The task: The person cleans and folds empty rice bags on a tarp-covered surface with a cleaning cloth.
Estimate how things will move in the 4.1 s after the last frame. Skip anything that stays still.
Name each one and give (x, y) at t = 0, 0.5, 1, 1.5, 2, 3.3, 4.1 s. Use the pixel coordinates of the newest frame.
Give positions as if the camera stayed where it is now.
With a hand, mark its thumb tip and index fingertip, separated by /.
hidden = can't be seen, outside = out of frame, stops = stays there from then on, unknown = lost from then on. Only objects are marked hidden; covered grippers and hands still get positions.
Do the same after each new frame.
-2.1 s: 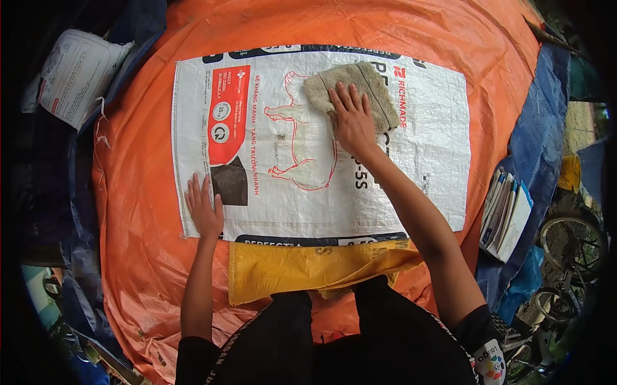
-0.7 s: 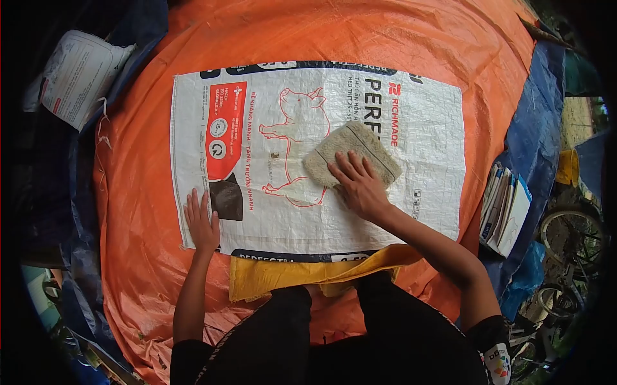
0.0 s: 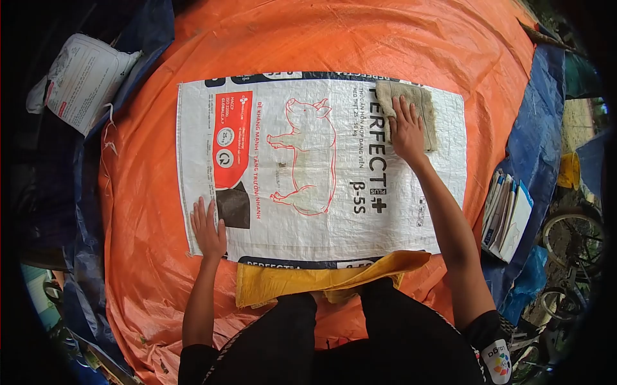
beige cleaning cloth: (407, 116) (462, 121) (357, 161) (335, 94) (420, 99) (311, 184) (314, 176)
right hand: (391, 118)/(395, 98) (451, 124)/(456, 114) (343, 184)/(334, 163) (314, 103)/(312, 83) (404, 93)/(409, 77) (371, 222)/(397, 194) (370, 234)/(410, 201)

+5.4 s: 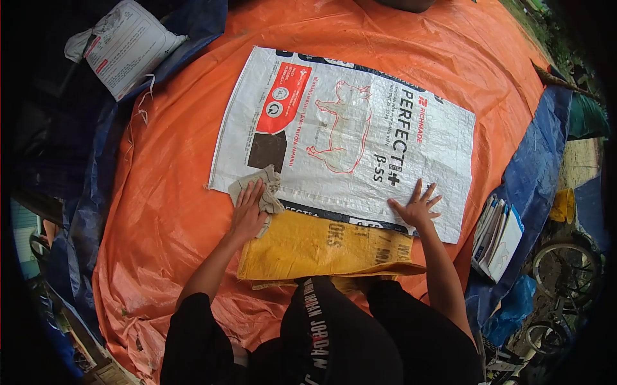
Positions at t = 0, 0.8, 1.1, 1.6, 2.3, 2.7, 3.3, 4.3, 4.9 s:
beige cleaning cloth: (256, 197) (339, 222) (359, 212) (264, 174) (298, 195) (360, 194) (230, 151) (356, 161) (233, 130)
left hand: (262, 212)/(262, 184) (342, 243)/(353, 216) (359, 229)/(371, 202) (269, 185)/(265, 157) (306, 215)/(314, 188) (363, 212)/(377, 187) (242, 164)/(235, 139) (362, 178)/(368, 152) (245, 140)/(238, 120)

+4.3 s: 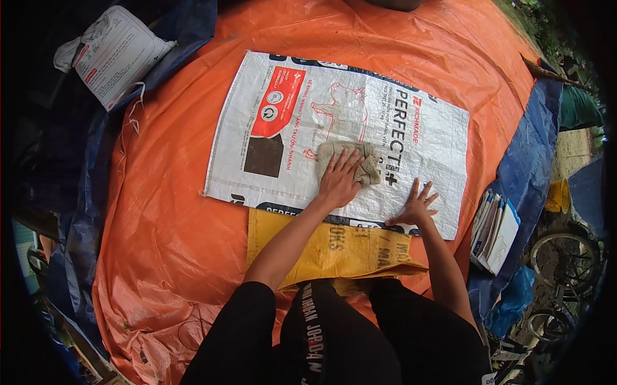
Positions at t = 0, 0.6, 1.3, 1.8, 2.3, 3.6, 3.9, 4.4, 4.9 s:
beige cleaning cloth: (349, 166) (222, 139) (359, 184) (307, 138) (222, 127) (344, 136) (294, 122) (235, 120) (363, 164)
left hand: (357, 184)/(361, 157) (235, 149)/(226, 129) (362, 204)/(375, 179) (316, 154)/(317, 128) (233, 136)/(222, 126) (352, 156)/(356, 131) (305, 140)/(301, 115) (250, 133)/(242, 122) (367, 185)/(378, 159)

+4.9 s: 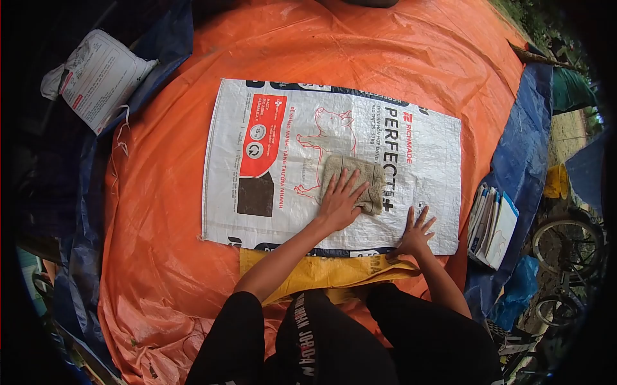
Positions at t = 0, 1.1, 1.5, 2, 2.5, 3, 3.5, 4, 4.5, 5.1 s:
beige cleaning cloth: (352, 185) (222, 138) (335, 179) (351, 108) (235, 98) (296, 133) (379, 169) (254, 132) (242, 147) (379, 158)
left hand: (357, 206)/(366, 180) (237, 152)/(228, 140) (341, 201)/(350, 176) (360, 127)/(361, 101) (251, 107)/(239, 97) (306, 157)/(304, 135) (378, 192)/(391, 170) (264, 155)/(259, 133) (253, 170)/(248, 151) (378, 183)/(391, 159)

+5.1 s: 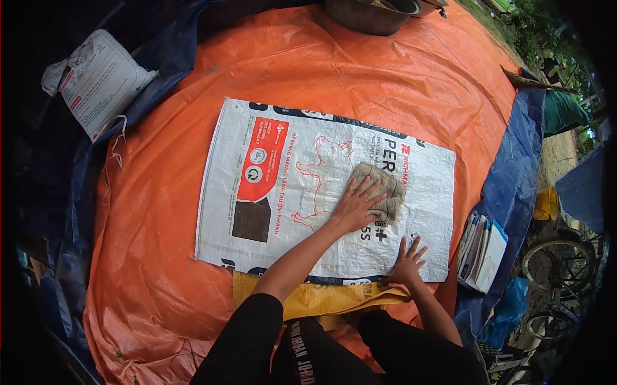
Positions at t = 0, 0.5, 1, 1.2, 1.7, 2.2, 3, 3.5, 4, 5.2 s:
beige cleaning cloth: (374, 193) (299, 143) (217, 146) (247, 167) (355, 234) (352, 198) (332, 239) (385, 249) (447, 250) (410, 229)
left hand: (373, 218)/(386, 194) (308, 161)/(305, 137) (232, 161)/(222, 146) (263, 185)/(254, 168) (353, 258)/(364, 234) (356, 225)/(363, 201) unknown

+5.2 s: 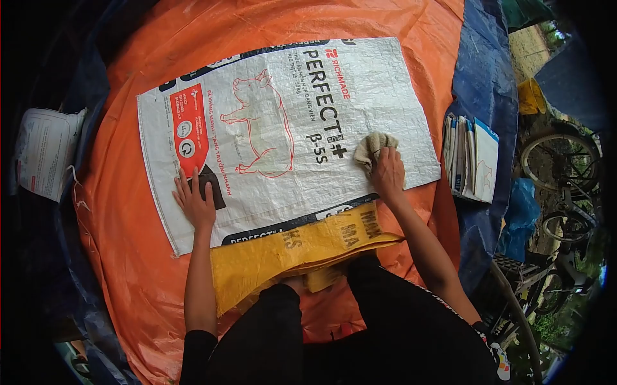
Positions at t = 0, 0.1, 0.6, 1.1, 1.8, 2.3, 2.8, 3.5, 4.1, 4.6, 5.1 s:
beige cleaning cloth: (375, 154) (402, 150) (391, 150) (287, 178) (428, 136) (307, 178) (331, 137) (403, 143) (285, 160) (387, 132) (410, 128)
right hand: (378, 160)/(381, 154) (405, 156)/(408, 151) (388, 159)/(393, 152) (283, 182)/(281, 176) (423, 131)/(428, 130) (313, 190)/(307, 173) (333, 149)/(327, 126) (400, 139)/(403, 124) (274, 171)/(263, 151) (378, 121)/(383, 105) (404, 115)/(411, 108)

